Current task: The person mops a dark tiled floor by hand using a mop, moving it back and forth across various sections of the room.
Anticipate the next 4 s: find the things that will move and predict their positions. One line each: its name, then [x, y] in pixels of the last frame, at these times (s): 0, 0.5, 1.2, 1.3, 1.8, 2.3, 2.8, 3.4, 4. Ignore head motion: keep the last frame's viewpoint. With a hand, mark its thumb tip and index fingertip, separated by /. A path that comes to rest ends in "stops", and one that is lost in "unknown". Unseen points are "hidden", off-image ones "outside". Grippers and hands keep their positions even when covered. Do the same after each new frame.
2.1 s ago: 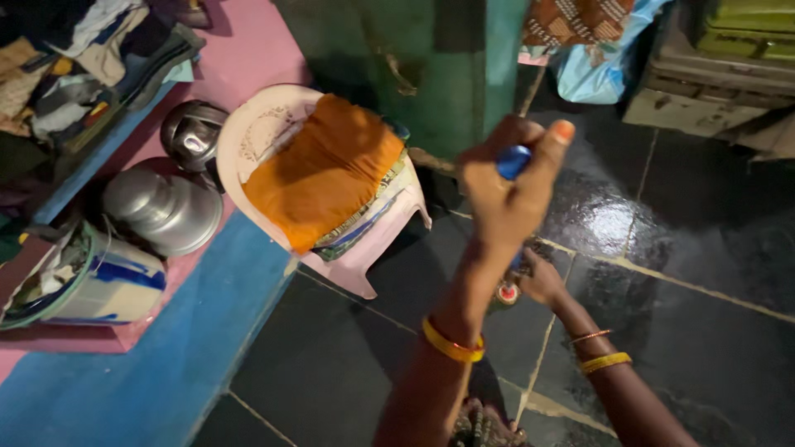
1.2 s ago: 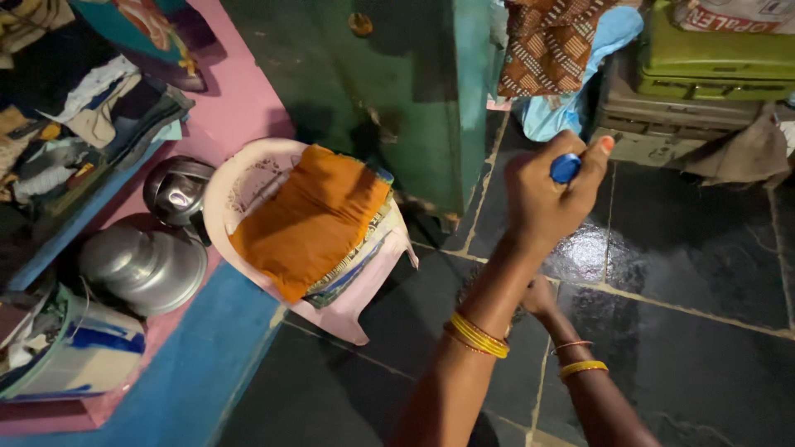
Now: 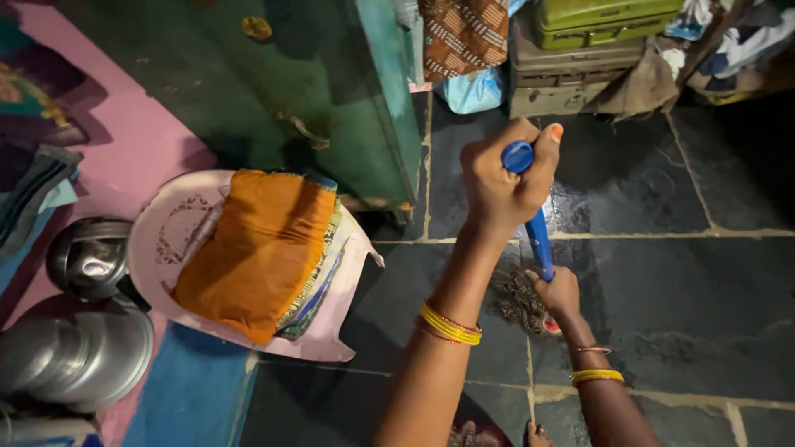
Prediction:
blue-handled string mop: [543, 257] [549, 290] [559, 367] [555, 373] [464, 404] [311, 422] [326, 434] [348, 351] [352, 313]
left hand: [554, 123]/[530, 163] [591, 175]/[567, 208] [612, 255]/[575, 289] [621, 280]/[565, 322] [409, 423]/outside outside outside outside [293, 383]/[309, 378]
right hand: [527, 272]/[541, 282] [526, 297]/[547, 313] [532, 354]/[543, 364] [529, 353]/[548, 372] [459, 320]/[474, 322] [335, 403]/[346, 387] [318, 386]/[325, 370] [402, 323]/[406, 309] [410, 329]/[415, 319]

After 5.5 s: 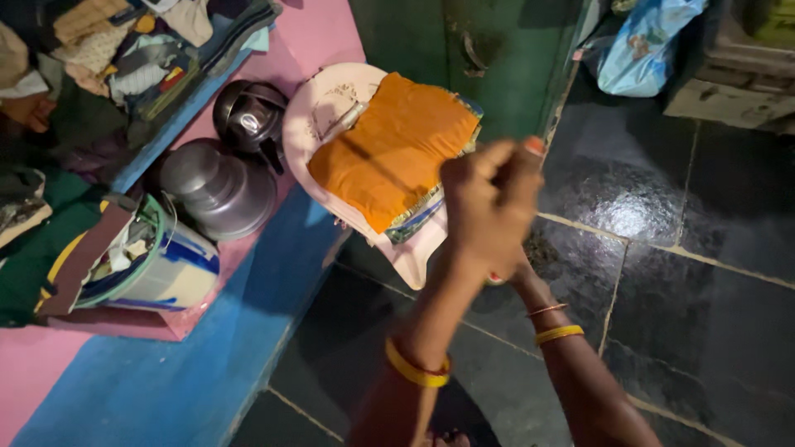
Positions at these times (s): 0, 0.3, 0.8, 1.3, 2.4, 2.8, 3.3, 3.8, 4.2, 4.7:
blue-handled string mop: [532, 255] [478, 256] [540, 282] [579, 301] [503, 309] [550, 323] [603, 352] [615, 320] [629, 366] [593, 398]
left hand: [536, 146]/[528, 178] [426, 159]/[428, 201] [557, 204]/[523, 247] [591, 343]/[526, 360] [504, 239]/[489, 283] [570, 257]/[552, 297] [778, 327]/[684, 363] outside/[713, 422] outside outside
right hand: [472, 246]/[470, 236] [482, 268]/[494, 270] [529, 294]/[537, 291] [524, 279]/[528, 286] [502, 317]/[507, 314] [544, 328]/[547, 328] [570, 336]/[575, 343] [564, 340]/[578, 338] [568, 351]/[576, 347] [558, 422]/[562, 419]

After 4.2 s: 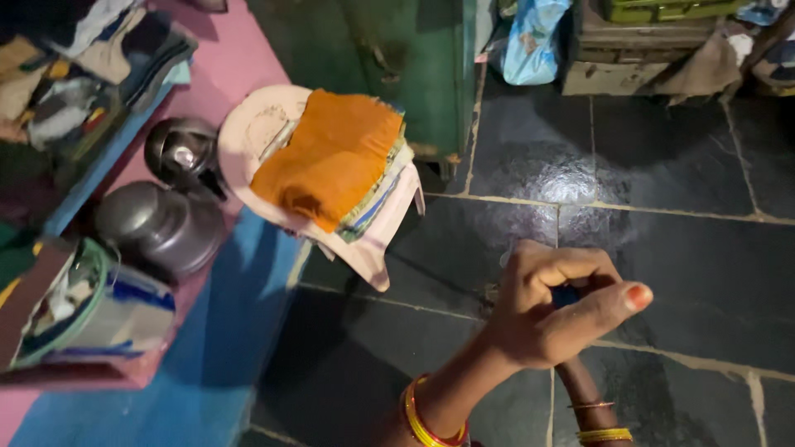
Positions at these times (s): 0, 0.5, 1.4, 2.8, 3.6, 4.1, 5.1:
blue-handled string mop: [563, 296] [542, 334] [373, 419] [514, 397] outside outside [216, 415]
left hand: [638, 286]/[598, 329] outside outside outside outside outside outside
right hand: [527, 311]/[535, 306] [534, 379]/[537, 376] [391, 405]/[398, 399] [490, 412]/[491, 394] [428, 437]/[425, 422] [354, 446]/[356, 438] [284, 376]/[286, 380]

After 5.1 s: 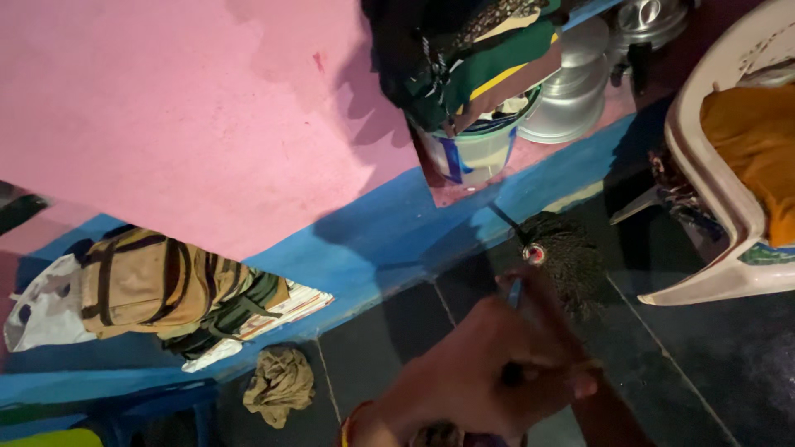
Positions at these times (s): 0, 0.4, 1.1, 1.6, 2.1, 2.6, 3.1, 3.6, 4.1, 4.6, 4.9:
blue-handled string mop: [517, 288] [491, 275] [448, 307] [415, 378] [488, 355] outside outside outside outside outside outside
left hand: [582, 391]/[578, 388] [524, 409]/[466, 419] [328, 403]/[312, 372] [385, 256]/[374, 257] [438, 311]/[445, 287] outside outside outside unknown
right hand: [512, 280]/[507, 282] [484, 299]/[485, 297] [431, 334]/[441, 324] [424, 298]/[441, 283] [494, 343]/[517, 324] [623, 439]/[643, 444] outside outside outside [524, 411]/[536, 410] [490, 409]/[506, 402]

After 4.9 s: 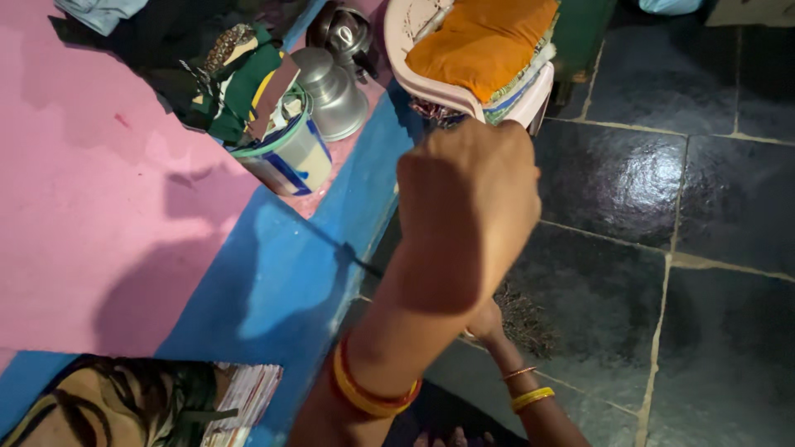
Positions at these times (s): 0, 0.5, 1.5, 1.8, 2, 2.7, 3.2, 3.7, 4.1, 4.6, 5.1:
blue-handled string mop: [515, 317] [471, 312] [741, 365] outside outside outside [734, 438] outside [446, 413] outside outside
left hand: [566, 167]/[522, 167] [487, 208]/[471, 153] outside outside outside outside outside outside outside outside outside
right hand: [450, 306]/[457, 294] [469, 330]/[472, 329] [698, 371]/[702, 369] [763, 406]/[769, 392] [777, 412]/[785, 407] [742, 411]/[748, 411] [667, 414]/[680, 413] [554, 364]/[561, 357] [456, 410]/[461, 402] outside outside

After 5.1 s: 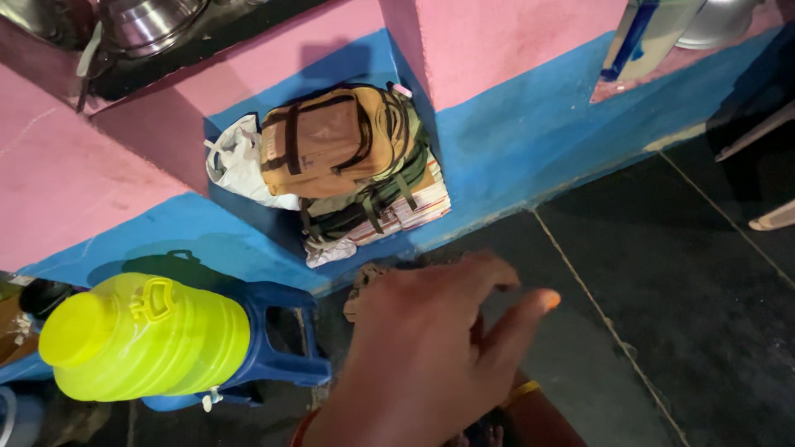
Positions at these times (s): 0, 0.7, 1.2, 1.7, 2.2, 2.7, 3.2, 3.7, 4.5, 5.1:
blue-handled string mop: [441, 258] [550, 268] [563, 302] [576, 307] [633, 381] [655, 444] [546, 427] [444, 412] [528, 446] [543, 446]
left hand: [553, 305]/[510, 294] [613, 277]/[583, 274] [705, 194]/[655, 197] [734, 178]/[693, 188] outside outside outside outside outside outside
right hand: [536, 309]/[492, 304] [536, 276]/[526, 276] [546, 300]/[554, 289] [549, 316]/[559, 319] [578, 368]/[587, 369] [589, 396]/[598, 398] [569, 407]/[579, 407] [473, 405]/[483, 400] [449, 391]/[455, 382] [539, 408]/[534, 398]

